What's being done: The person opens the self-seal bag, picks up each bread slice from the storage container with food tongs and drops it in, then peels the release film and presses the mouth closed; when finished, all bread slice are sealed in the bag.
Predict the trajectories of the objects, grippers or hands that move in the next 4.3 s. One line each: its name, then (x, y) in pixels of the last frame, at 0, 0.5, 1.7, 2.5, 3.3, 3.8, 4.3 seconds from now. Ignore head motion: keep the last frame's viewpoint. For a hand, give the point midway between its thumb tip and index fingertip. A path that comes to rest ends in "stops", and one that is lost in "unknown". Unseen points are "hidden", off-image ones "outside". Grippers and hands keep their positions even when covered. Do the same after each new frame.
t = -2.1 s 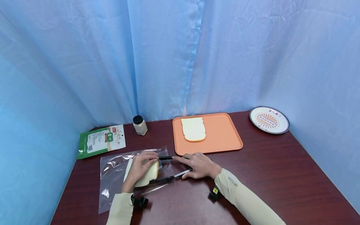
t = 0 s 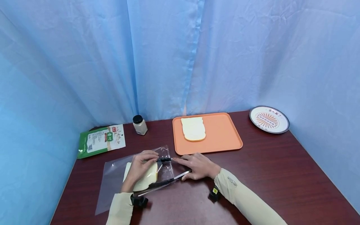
black-tipped metal food tongs: (174, 170) (173, 168) (169, 168) (167, 167) stops
clear self-seal plastic bag: (136, 176) (136, 173) (135, 171) (135, 168) stops
white bread slice: (141, 176) (140, 171) (137, 170) (136, 165) stops
right hand: (180, 169) (178, 166) (176, 167) (174, 166) stops

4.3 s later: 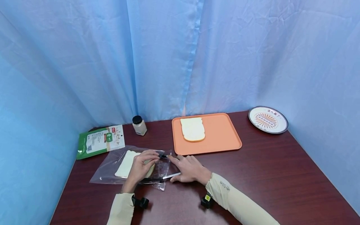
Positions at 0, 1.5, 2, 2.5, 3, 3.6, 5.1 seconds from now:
black-tipped metal food tongs: (165, 167) (176, 170) (193, 164) (205, 156) (211, 153) (208, 152) (201, 153)
right hand: (172, 167) (181, 170) (197, 164) (208, 155) (213, 151) (210, 151) (201, 152)

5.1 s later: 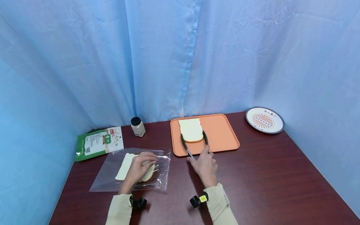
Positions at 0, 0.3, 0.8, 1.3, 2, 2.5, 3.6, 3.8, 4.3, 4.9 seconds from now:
black-tipped metal food tongs: (199, 153) (199, 153) (201, 152) (205, 151) (212, 152) (215, 155) (221, 174) (221, 177) (216, 183) (208, 188)
white bread slice: (191, 130) (191, 130) (192, 130) (194, 127) (196, 128) (196, 131) (192, 151) (190, 154) (184, 164) (175, 170)
right hand: (200, 152) (199, 153) (201, 155) (206, 154) (214, 154) (218, 156) (224, 175) (224, 178) (220, 185) (213, 190)

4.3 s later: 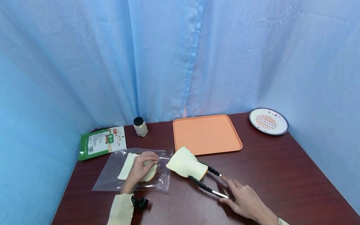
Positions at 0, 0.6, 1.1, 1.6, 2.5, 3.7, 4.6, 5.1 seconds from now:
black-tipped metal food tongs: (218, 184) (210, 189) (204, 184) (197, 180) (191, 174) (177, 171) (172, 170) (170, 169)
white bread slice: (186, 164) (177, 171) (170, 170) (164, 168) (157, 170) (144, 168) (140, 166) (138, 167)
right hand: (223, 187) (215, 191) (209, 186) (203, 181) (196, 174) (182, 169) (177, 169) (175, 169)

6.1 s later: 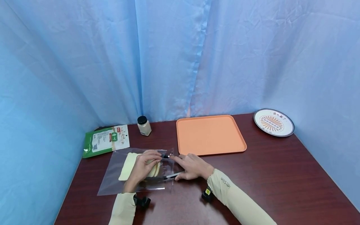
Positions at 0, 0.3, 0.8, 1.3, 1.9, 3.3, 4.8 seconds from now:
black-tipped metal food tongs: (169, 167) (169, 167) (170, 167) (175, 168) (180, 171) (212, 161) (270, 155)
right hand: (175, 167) (175, 166) (175, 167) (180, 168) (185, 169) (215, 161) (271, 154)

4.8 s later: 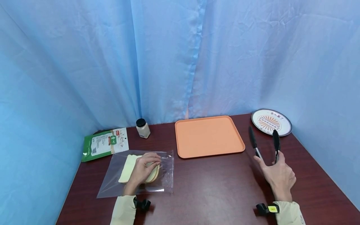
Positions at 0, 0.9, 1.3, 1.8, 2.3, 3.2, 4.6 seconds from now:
black-tipped metal food tongs: (268, 154) (266, 157) (265, 158) (265, 162) stops
right hand: (269, 154) (265, 158) (265, 156) (255, 148) (233, 150) (189, 145) (176, 147)

